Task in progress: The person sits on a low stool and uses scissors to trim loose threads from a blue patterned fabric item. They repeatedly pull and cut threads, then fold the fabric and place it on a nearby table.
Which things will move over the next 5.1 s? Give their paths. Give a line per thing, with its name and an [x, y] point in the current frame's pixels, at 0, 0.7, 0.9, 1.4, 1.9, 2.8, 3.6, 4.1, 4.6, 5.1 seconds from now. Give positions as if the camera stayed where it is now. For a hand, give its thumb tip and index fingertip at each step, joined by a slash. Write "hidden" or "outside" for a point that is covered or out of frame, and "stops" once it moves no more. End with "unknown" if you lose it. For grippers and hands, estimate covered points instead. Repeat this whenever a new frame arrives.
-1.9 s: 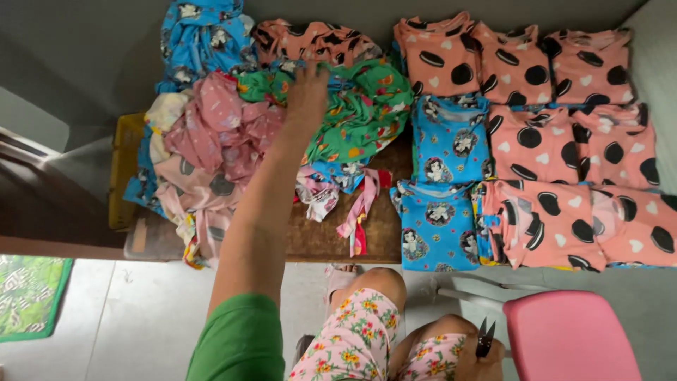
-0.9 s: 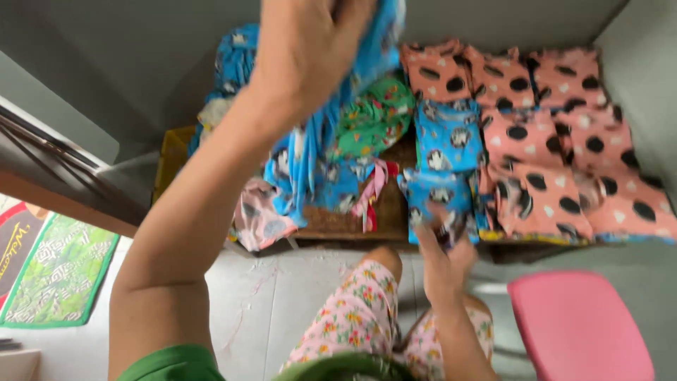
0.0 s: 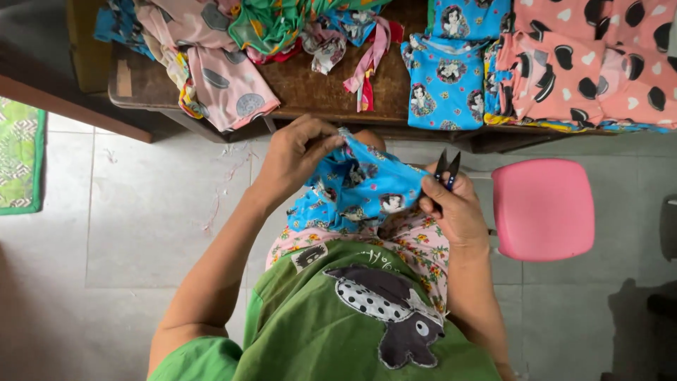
blue cartoon-print garment: [354, 188] [334, 167] [342, 169] [331, 168] [318, 170] [291, 201] [264, 188] [253, 189] [256, 202] [262, 185]
dark thread snips: [445, 174] [371, 207] [388, 195] [374, 181] [363, 164] [323, 176] [275, 214] [254, 210] [248, 163] [264, 204]
left hand: [344, 144]/[340, 142] [343, 179]/[346, 195] [339, 194]/[342, 188] [325, 174]/[331, 179] [311, 184]/[318, 179] [293, 221]/[287, 207] [253, 215]/[251, 208] [235, 215]/[238, 207] [239, 210]/[237, 203] [237, 200]/[235, 195]
right hand: [422, 178]/[424, 178] [353, 218]/[353, 210] [365, 204]/[369, 199] [345, 183]/[349, 172] [337, 171]/[338, 175] [306, 195]/[312, 191] [258, 221]/[258, 207] [241, 216]/[232, 209] [240, 171]/[242, 178] [260, 211]/[266, 216]

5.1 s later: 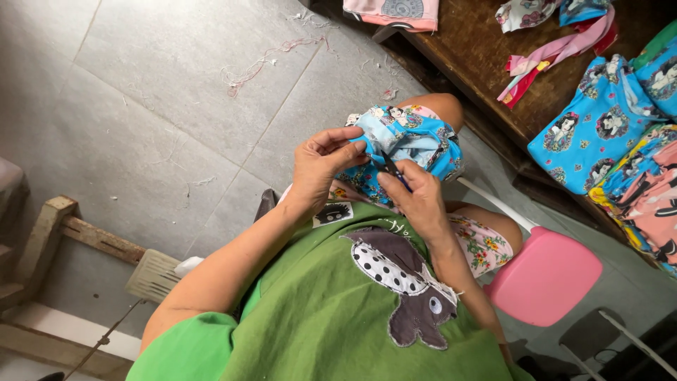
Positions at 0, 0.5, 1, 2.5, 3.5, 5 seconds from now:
blue cartoon-print garment: [402, 146] [409, 147] [391, 151] [391, 151] [408, 146] [387, 160]
dark thread snips: [391, 168] [387, 157] hidden hidden [386, 161] [449, 141]
left hand: [366, 145]/[360, 132] [373, 154]/[367, 139] [368, 151]/[362, 135] [373, 151]/[367, 133] [368, 154]/[365, 135] [336, 145]/[351, 142]
right hand: [385, 174]/[382, 181] [384, 164]/[381, 181] [402, 141]/[391, 159] [405, 145]/[396, 161] [380, 171]/[385, 182] [427, 144]/[428, 143]

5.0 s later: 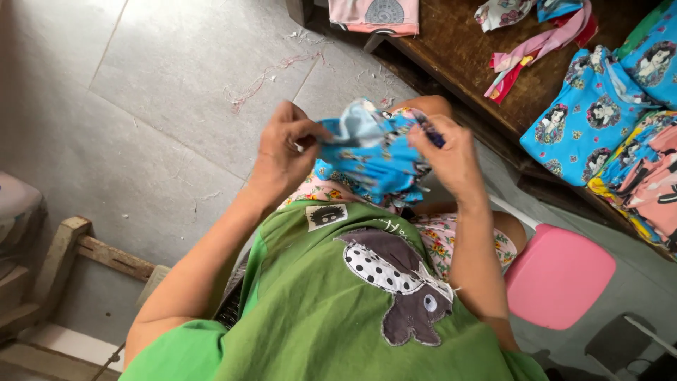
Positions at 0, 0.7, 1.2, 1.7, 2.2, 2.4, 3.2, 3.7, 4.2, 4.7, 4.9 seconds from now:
blue cartoon-print garment: [370, 153] [348, 160] [280, 79] [311, 96] [445, 177] [611, 259] [436, 189] [423, 169] [421, 175] [410, 169] [424, 180]
dark thread snips: [431, 133] [396, 177] [383, 182] [432, 148] [605, 205] outside [501, 178] [466, 183] [487, 185] [493, 170] [509, 172]
left hand: [320, 140]/[332, 136] [268, 116]/[278, 115] [162, 90]/[140, 49] [177, 64]/[192, 62] [318, 206]/[300, 187] [435, 366]/[423, 331] [450, 171]/[452, 181] [417, 128]/[428, 146] [414, 139]/[423, 145] [393, 131]/[387, 136] [409, 153]/[409, 138]
right hand: [409, 138]/[410, 137] [378, 187]/[368, 183] [396, 140]/[370, 123] [433, 131]/[411, 110] [559, 186]/[562, 177] outside [491, 163]/[491, 173] [427, 187]/[445, 193] [454, 183]/[456, 182] [467, 176]/[463, 170] [479, 172]/[479, 170]

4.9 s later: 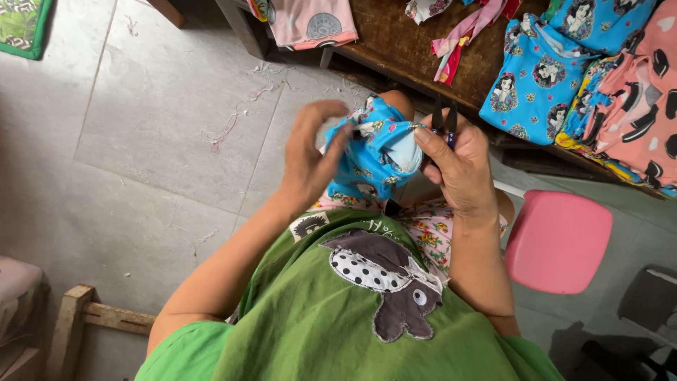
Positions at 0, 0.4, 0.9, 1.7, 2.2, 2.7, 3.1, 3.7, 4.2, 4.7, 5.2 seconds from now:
blue cartoon-print garment: [372, 150] [383, 137] [376, 153] [368, 148] [368, 147] [369, 152] [367, 147] [364, 147] [368, 143] [370, 138] [371, 133]
dark thread snips: [444, 124] [448, 123] [428, 132] [422, 143] [470, 141] [395, 165] [405, 164] [417, 150] [424, 171] [393, 180] [395, 180]
left hand: [352, 128]/[347, 114] [389, 166]/[394, 156] [378, 165]/[377, 126] [361, 140]/[361, 154] [345, 112]/[352, 124] [361, 134]/[375, 113] [371, 159]/[368, 154] [354, 138]/[355, 125] [363, 150]/[357, 161] [355, 142]/[354, 140] [363, 159]/[356, 144]
right hand: [418, 130]/[419, 130] [421, 125]/[419, 129] [407, 138]/[404, 137] [386, 141]/[390, 142] [436, 139]/[452, 122] [369, 167]/[375, 161] [376, 173]/[384, 168] [383, 163]/[389, 159] [396, 143]/[397, 149] [378, 157]/[376, 159] [365, 165]/[369, 158]

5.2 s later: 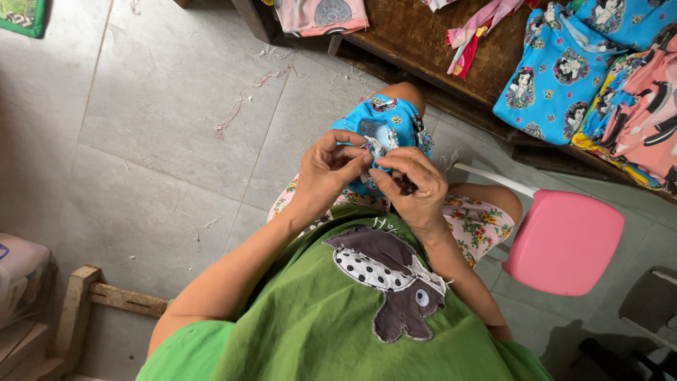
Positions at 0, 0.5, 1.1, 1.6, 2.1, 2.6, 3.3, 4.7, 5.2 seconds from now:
dark thread snips: [405, 184] [403, 177] [427, 150] [396, 159] [420, 137] [408, 168] [403, 158] [405, 171] hidden
left hand: [371, 159]/[365, 143] [374, 165]/[378, 141] [373, 158]/[368, 129] [380, 163]/[384, 130] [378, 161]/[377, 125] [385, 164]/[384, 126] [388, 156]/[381, 117] [386, 167]/[381, 128] [387, 168]/[382, 128]
right hand: [374, 167]/[378, 160] [381, 162]/[380, 157] [417, 146]/[404, 149] [397, 168]/[391, 179] [417, 154]/[406, 166] [396, 163]/[399, 159] [400, 167]/[400, 169] [397, 173]/[399, 180] [420, 162]/[412, 178]

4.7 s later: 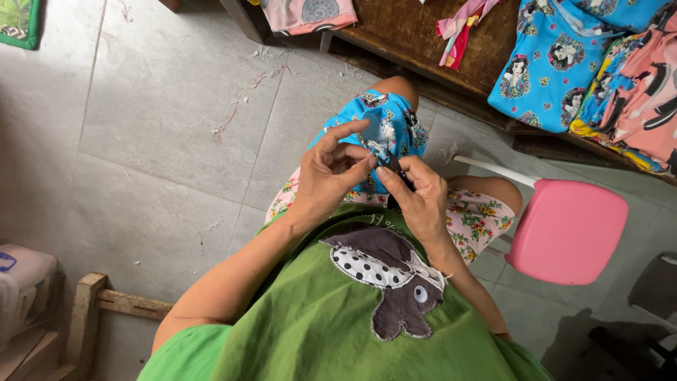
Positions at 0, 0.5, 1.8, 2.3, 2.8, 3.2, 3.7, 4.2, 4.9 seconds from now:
blue cartoon-print garment: [379, 132] [379, 135] [374, 143] [362, 140] [392, 142] [366, 136] [363, 131] [365, 131] [361, 127]
dark thread snips: [395, 167] hidden [458, 207] [435, 163] [464, 163] [431, 156] [400, 133] [407, 136] [426, 134]
left hand: [375, 164]/[367, 125] [375, 165]/[368, 125] [251, 177]/[256, 178] [400, 168]/[396, 158] [356, 136]/[357, 139] [308, 132]/[304, 125] [334, 115]/[334, 120] [344, 119]/[347, 127] [360, 156]/[361, 171]
right hand: [386, 169]/[389, 177] [409, 158]/[402, 174] [437, 211]/[446, 220] [419, 164]/[422, 171] [436, 167]/[438, 170] [408, 149]/[402, 159] [380, 142]/[380, 144] [382, 141]/[385, 137] [404, 142]/[405, 136]

